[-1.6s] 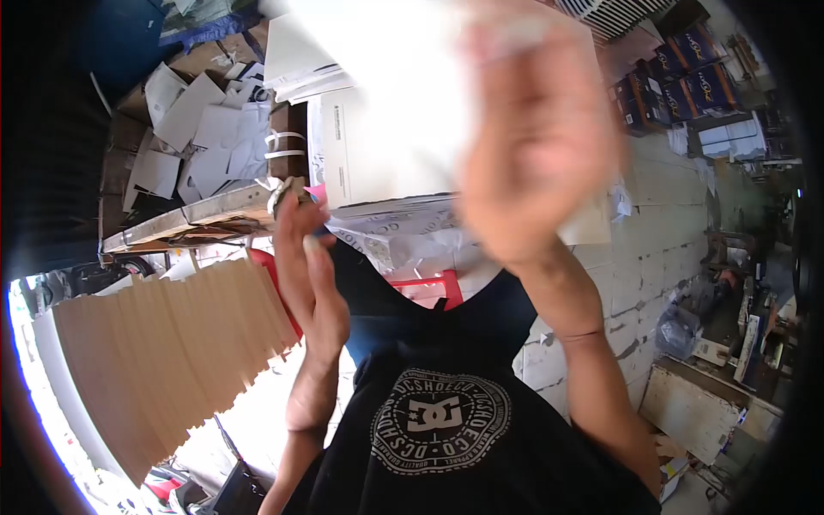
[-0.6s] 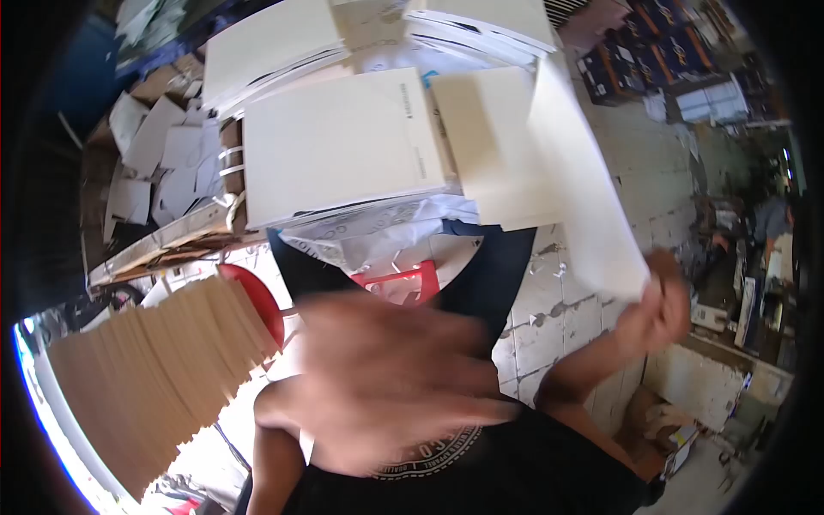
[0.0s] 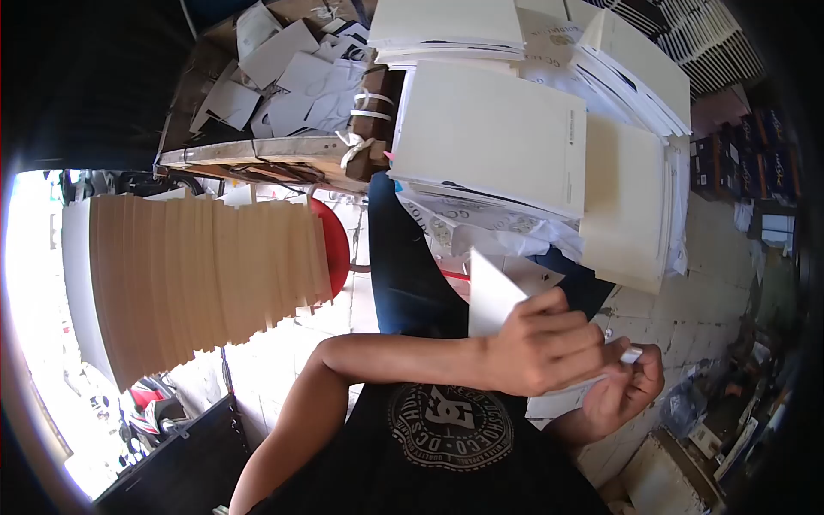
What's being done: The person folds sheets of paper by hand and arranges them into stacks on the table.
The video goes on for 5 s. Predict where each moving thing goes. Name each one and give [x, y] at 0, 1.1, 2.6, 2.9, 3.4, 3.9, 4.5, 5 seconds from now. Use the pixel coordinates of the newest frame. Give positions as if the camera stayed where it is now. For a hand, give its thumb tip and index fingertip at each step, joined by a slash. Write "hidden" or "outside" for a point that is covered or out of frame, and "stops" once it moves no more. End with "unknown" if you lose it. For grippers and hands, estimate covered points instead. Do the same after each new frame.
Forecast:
cream printed booklet: [492, 139] [492, 139] [484, 197] stops
blank cream paper sheet: [509, 309] [590, 120] [498, 130] [499, 128] [499, 126] [501, 129] [500, 131] [496, 135]
left hand: [604, 372]/[615, 342] [434, 86]/[430, 67] [395, 180]/[393, 171] [399, 183]/[392, 170] [395, 178]/[393, 170] [395, 155]/[399, 192] stops
right hand: [621, 364]/[619, 357] [681, 204]/[701, 174] [577, 173]/[577, 163] [581, 173]/[579, 164] [578, 173]/[578, 162] [578, 171]/[577, 163] [580, 172]/[584, 187] [582, 180]/[603, 169]

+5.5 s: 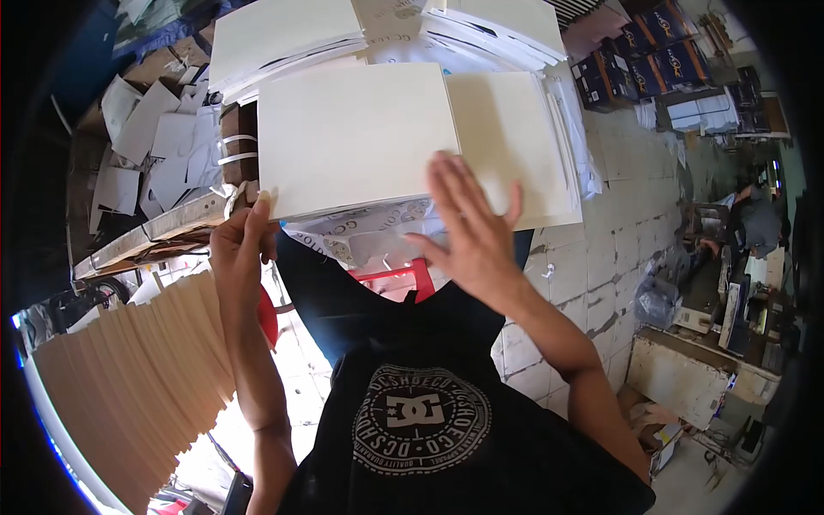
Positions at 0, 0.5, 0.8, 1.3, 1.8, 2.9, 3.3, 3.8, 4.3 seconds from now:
cream printed booklet: [360, 201] outside [274, 32] hidden hidden hidden hidden hidden hidden
blank cream paper sheet: [358, 138] outside [278, 23] [272, 26] stops
blank cream paper sheet: [509, 142] [509, 142] [509, 142] [514, 144] [612, 174] [486, 350] [678, 215] [423, 56] [369, 123]
left hand: [261, 199]/[275, 230] [184, 289]/[210, 280] [203, 285]/[219, 284] [243, 252]/[265, 262] [504, 310]/[488, 265] [498, 328]/[483, 309] [143, 161]/[116, 166] [233, 150]/[243, 117] [272, 150]/[271, 174]
right hand: [411, 234]/[433, 169] outside [262, 64]/[262, 40] [568, 175]/[569, 187] [645, 188]/[644, 198] [522, 315]/[522, 301] [753, 314]/[747, 277] [554, 127]/[560, 98] [454, 138]/[474, 152]

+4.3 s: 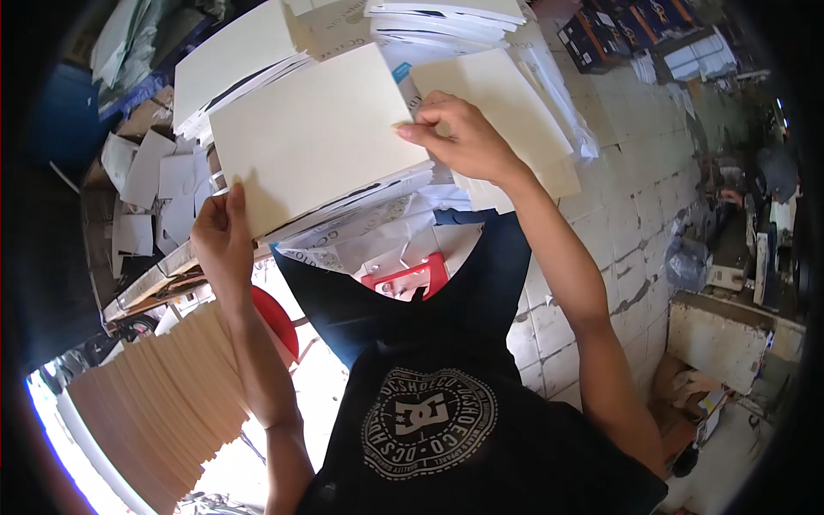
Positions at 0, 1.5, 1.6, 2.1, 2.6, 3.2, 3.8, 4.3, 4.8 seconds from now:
blank cream paper sheet: [315, 139] [307, 151] [307, 152] [304, 153] [322, 143] [273, 159] hidden hidden hidden
blank cream paper sheet: [496, 109] [496, 109] [496, 109] [496, 109] [496, 109] [496, 109] [492, 120] [478, 255] [381, 306]
left hand: [234, 184]/[242, 205] [246, 229]/[242, 223] [263, 239]/[249, 232] [265, 239]/[257, 237] [253, 231]/[261, 244] [251, 299]/[259, 281] [249, 211]/[237, 207] [578, 358]/[586, 335] [531, 326]/[529, 289]
right hand: [400, 133]/[430, 141] [402, 144]/[437, 150] [403, 144]/[437, 150] [403, 145]/[436, 150] [311, 270]/[287, 214] [255, 226]/[227, 207] [560, 143]/[579, 144] [655, 302]/[642, 290] [526, 300]/[526, 296]

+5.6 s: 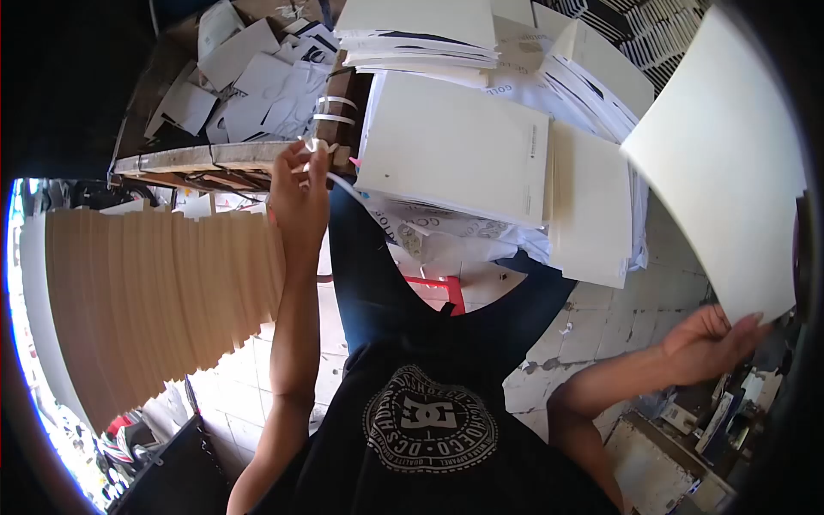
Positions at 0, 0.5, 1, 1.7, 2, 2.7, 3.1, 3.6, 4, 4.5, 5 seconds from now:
cream printed booklet: [455, 148] [455, 148] [455, 148] [465, 220] [465, 221] [463, 220] [461, 219] hidden hidden hidden hidden
blank cream paper sheet: [727, 161] [699, 166] [478, 137] [472, 147] [469, 147] [468, 149] [469, 149] [464, 151] [462, 149] [461, 155] [549, 107]
left hand: [319, 153]/[305, 145] [339, 220]/[329, 225] [358, 188]/[361, 197] [379, 217]/[370, 205] [361, 189]/[368, 202] [367, 192]/[378, 220] [379, 197]/[379, 224] [376, 191]/[380, 217] [377, 190]/[381, 218] [381, 194]/[379, 220] [296, 244]/[315, 240]
right hand: [751, 323]/[758, 307] [706, 267]/[706, 262] [558, 199]/[562, 206] [550, 194]/[552, 198] [549, 192]/[551, 197] [547, 190]/[551, 193] [548, 188]/[550, 196] [545, 191]/[553, 207] [543, 195]/[557, 197] [490, 254]/[538, 199] outside

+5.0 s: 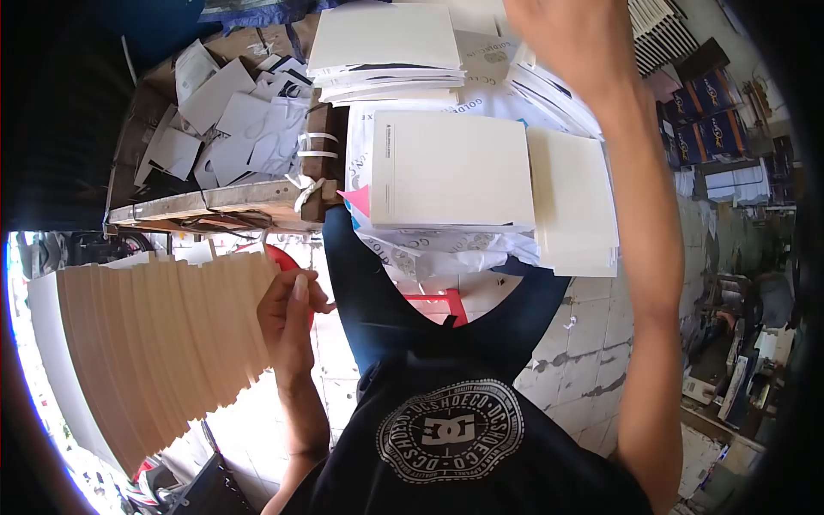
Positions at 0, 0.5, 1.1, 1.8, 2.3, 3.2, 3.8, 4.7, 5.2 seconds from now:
blank cream paper sheet: [519, 118] [585, 72] [583, 85] stops
blank cream paper sheet: [573, 200] [573, 200] [587, 205] [528, 313] [602, 290] [472, 164] [475, 171] [459, 170] [456, 171]
white tape backing strip: hidden hidden hidden [612, 317] [440, 187] hidden hidden hidden hidden
left hand: [298, 281]/[315, 275] [294, 286]/[306, 286] [596, 305]/[602, 293] [598, 335]/[619, 310] [350, 170]/[345, 164] [386, 165]/[372, 189] [396, 164]/[377, 192] [369, 199]/[361, 195] [389, 229]/[369, 197]
right hand: outside [523, 83]/[549, 56] [635, 238]/[634, 242] [601, 324]/[603, 312] [688, 318]/[678, 323] [535, 195]/[544, 204] [531, 200]/[542, 217] [521, 202]/[538, 214] [522, 201]/[542, 217]

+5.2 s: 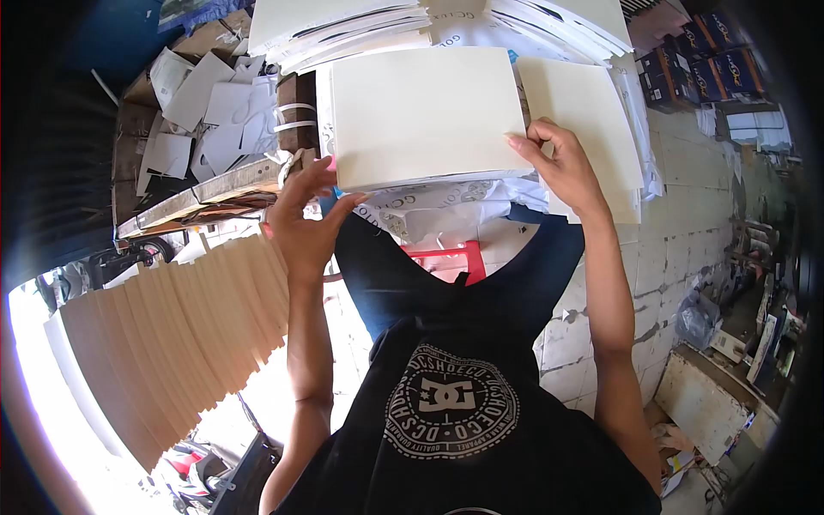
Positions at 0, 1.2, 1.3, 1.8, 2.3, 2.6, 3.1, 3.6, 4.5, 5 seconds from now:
cream printed booklet: hidden hidden hidden hidden [420, 58] [415, 121] stops
blank cream paper sheet: [429, 116] [446, 105] [446, 105] [443, 112] hidden hidden hidden hidden hidden hidden
blank cream paper sheet: [582, 126] [582, 126] [582, 126] [582, 126] [582, 126] [582, 126] [664, 209] [449, 288] [554, 79] [430, 105]
left hand: [359, 193]/[331, 162] [348, 187]/[341, 168] [347, 185]/[342, 167] [335, 187]/[346, 195] [344, 188]/[344, 153] [365, 159]/[354, 157] [580, 374]/[577, 291] [576, 320]/[591, 282] [302, 186]/[307, 184] [345, 216]/[323, 203]
right hand: [514, 140]/[541, 157] [352, 179]/[354, 115] [376, 218]/[375, 160] [472, 216]/[491, 149] [670, 21]/outside [606, 154]/[651, 152] [717, 310]/[706, 296] [583, 309]/[582, 297] [663, 132]/[662, 113] [516, 119]/[517, 116]

